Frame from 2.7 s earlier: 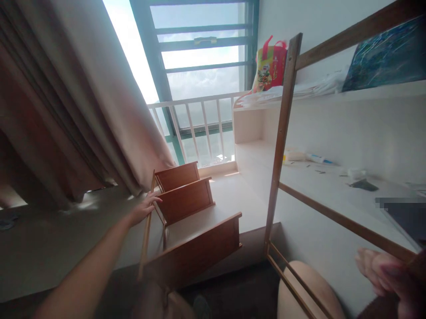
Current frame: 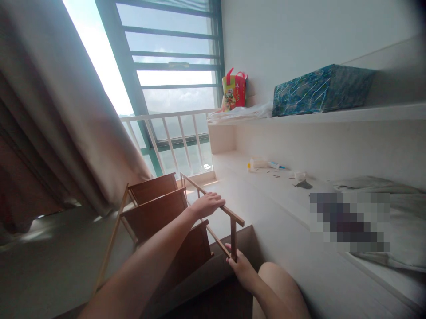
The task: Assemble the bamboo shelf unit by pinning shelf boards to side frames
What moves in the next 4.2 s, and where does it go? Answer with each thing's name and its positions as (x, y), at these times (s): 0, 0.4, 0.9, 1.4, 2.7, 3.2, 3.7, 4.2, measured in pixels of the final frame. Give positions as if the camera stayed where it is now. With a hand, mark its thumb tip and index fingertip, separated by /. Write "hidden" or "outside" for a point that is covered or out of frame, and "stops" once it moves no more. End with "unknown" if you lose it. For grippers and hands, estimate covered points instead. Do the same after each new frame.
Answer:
bamboo side frame: (210, 217) (204, 215) (207, 214) (205, 217) (203, 219) (195, 214) (189, 216) (190, 216)
left hand: (222, 205)/(221, 208) (211, 210)/(211, 207) (205, 222)/(197, 233) (206, 217)/(204, 210) (214, 220)/(209, 220) (207, 224)/(202, 223) (194, 234)/(194, 234) (193, 232)/(192, 234)
right hand: (229, 260)/(225, 245) (220, 255)/(215, 244) (220, 253)/(215, 242) (218, 249)/(213, 237) (217, 260)/(214, 242) (210, 257)/(207, 246) (199, 264)/(197, 261) (242, 202)/(238, 200)

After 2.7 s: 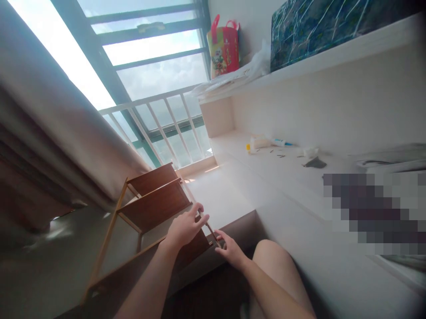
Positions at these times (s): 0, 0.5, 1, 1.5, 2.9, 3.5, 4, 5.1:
bamboo side frame: (198, 213) (189, 209) (183, 211) (181, 214) (179, 217) (181, 215) (185, 212) (189, 208)
small metal screw: hidden hidden hidden hidden hidden (282, 149) (222, 201) (193, 234)
left hand: (207, 216)/(203, 215) (199, 221)/(196, 219) (186, 234)/(186, 232) (184, 232)/(184, 233) (184, 236)/(185, 235) (184, 238)/(185, 234) (187, 239)/(186, 231) (193, 240)/(189, 229)
right hand: (218, 251)/(215, 232) (210, 248)/(207, 237) (199, 257)/(197, 254) (236, 195)/(232, 192) (284, 160)/(282, 159) (284, 151)/(285, 150) (222, 202)/(224, 198) (194, 230)/(194, 232)

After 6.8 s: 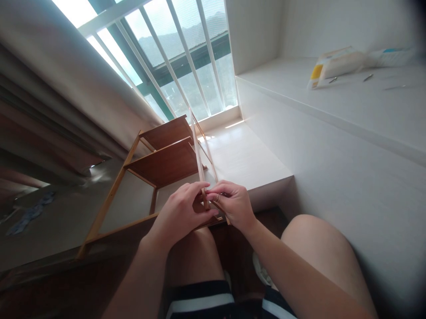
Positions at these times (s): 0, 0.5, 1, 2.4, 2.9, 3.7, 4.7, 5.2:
bamboo side frame: (202, 164) (196, 164) (191, 169) (186, 175) (186, 175) (188, 174) stops
left hand: (215, 211)/(211, 188) (198, 205)/(210, 188) (200, 208)/(204, 184) (199, 209)/(201, 191) (199, 209)/(201, 190) stops
right hand: (208, 197)/(207, 194) (206, 197)/(201, 196) (206, 199)/(201, 198) (202, 202)/(203, 206) (220, 198)/(218, 202) (251, 222)/(249, 225) (215, 197)/(213, 195) (215, 195)/(213, 194)

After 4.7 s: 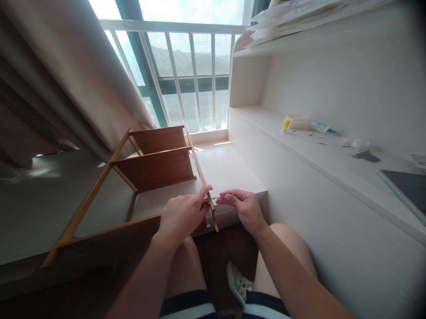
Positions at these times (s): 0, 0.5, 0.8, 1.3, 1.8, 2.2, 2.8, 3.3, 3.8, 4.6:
right hand: (226, 194)/(221, 194) (226, 194)/(221, 194) (226, 193)/(220, 195) (223, 189)/(234, 202) (230, 190)/(233, 205) (228, 192)/(229, 202) (224, 191)/(233, 203) (228, 185)/(238, 197) (227, 192)/(233, 204) (227, 193)/(227, 200)

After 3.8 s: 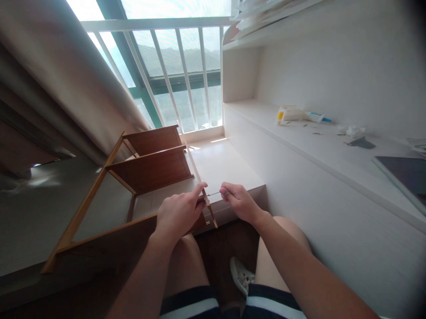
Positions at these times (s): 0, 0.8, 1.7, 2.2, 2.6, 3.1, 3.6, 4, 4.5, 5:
right hand: (220, 189)/(227, 200) (221, 191)/(222, 198) (221, 182)/(232, 193) (219, 187)/(226, 199) (221, 191)/(224, 199) (219, 186)/(227, 199) (222, 181)/(231, 194) (221, 188)/(226, 200) stops

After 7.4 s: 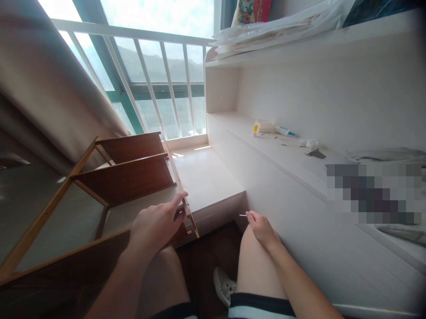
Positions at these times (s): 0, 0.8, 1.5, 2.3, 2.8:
metal hex key: (244, 215) (238, 220) (235, 220) (242, 226) (249, 294)
left hand: (183, 210)/(185, 197) (183, 212)/(185, 196) (173, 226)/(171, 186) outside outside
right hand: (246, 212)/(250, 223) (242, 217)/(245, 226) (240, 218)/(238, 224) (246, 226)/(243, 229) (255, 301)/(255, 294)

